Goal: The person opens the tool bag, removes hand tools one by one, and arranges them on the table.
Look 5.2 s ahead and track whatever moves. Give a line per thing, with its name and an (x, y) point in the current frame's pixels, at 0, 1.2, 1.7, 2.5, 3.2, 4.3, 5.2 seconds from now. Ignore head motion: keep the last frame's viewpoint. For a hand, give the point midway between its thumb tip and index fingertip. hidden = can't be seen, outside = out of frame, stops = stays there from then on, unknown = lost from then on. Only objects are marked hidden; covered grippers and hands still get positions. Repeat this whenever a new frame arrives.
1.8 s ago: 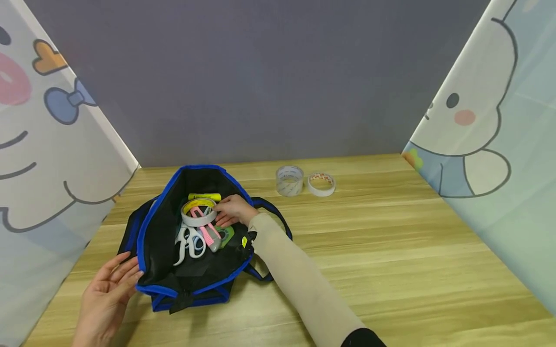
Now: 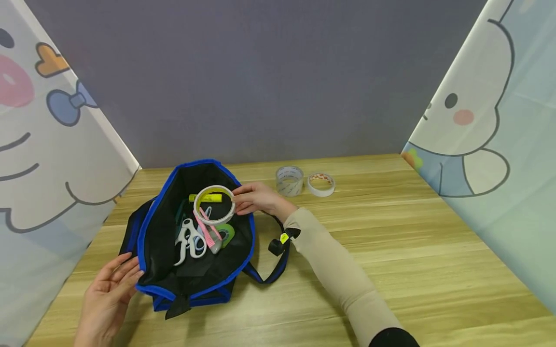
white tape roll with yellow core: (215, 205) (288, 189) (318, 178) (348, 174) (351, 181) hidden (351, 182)
right hand: (227, 199) (303, 187) (335, 180) (364, 180) (364, 186) (338, 174) (248, 182)

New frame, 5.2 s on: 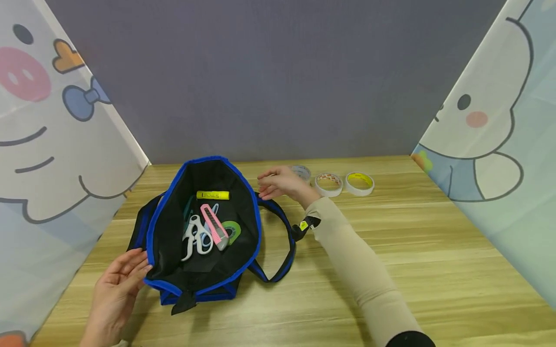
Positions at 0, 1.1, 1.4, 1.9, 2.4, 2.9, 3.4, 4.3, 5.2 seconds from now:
small green tape roll: (230, 231) (230, 231) (230, 233) (230, 231) (233, 223) (240, 212) (271, 196) (334, 187) (385, 177)
right hand: (255, 181) (218, 222) (221, 228) (223, 229) (226, 216) (235, 204) (270, 188) (339, 180) (394, 176)

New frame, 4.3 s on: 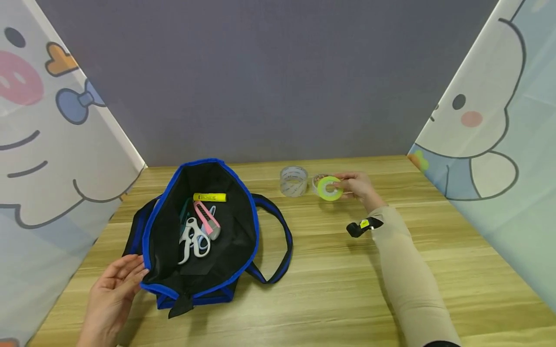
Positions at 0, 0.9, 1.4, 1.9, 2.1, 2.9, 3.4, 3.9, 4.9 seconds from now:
small green tape roll: (330, 188) (381, 177) (380, 181) stops
right hand: (336, 180) (391, 176) unknown

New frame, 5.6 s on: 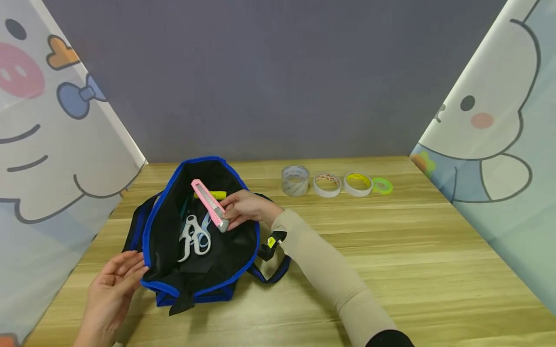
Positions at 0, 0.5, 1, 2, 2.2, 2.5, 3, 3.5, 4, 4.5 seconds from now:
pink utility knife: (210, 204) (247, 193) (286, 202) (306, 223) (306, 221) stops
right hand: (215, 215) (253, 204) (293, 216) (312, 232) (313, 231) (313, 228) (294, 215) (244, 210) (210, 211) (201, 232)

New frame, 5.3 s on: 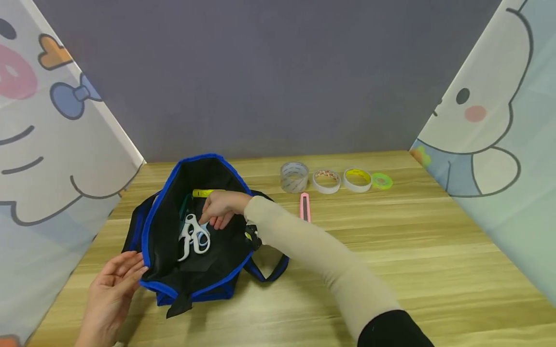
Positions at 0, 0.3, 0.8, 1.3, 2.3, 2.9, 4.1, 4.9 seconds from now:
large white scissors: (190, 229) (191, 229) (196, 230) (203, 230) (244, 205) (290, 209) (328, 224) (327, 224)
right hand: (195, 224) (196, 236) (205, 240) (212, 237) (260, 217) (309, 223) (345, 238) (320, 220)

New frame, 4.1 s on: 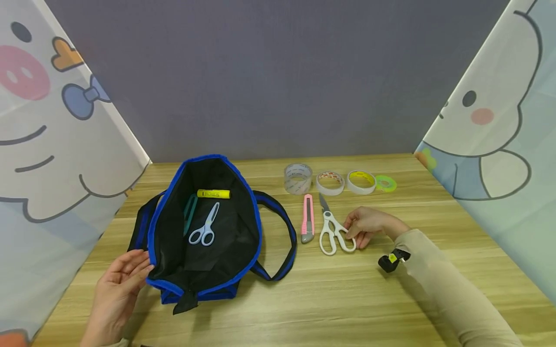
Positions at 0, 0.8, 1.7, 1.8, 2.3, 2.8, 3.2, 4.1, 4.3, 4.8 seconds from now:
small light blue scissors: (207, 227) (207, 227) (207, 227) (207, 227) (207, 227) (207, 226) (208, 225) (209, 228) (210, 227) (220, 219)
right hand: (348, 239) (323, 220) (231, 212) (224, 212) (208, 217) (205, 234) (206, 237) (206, 232) (208, 231) (222, 221)

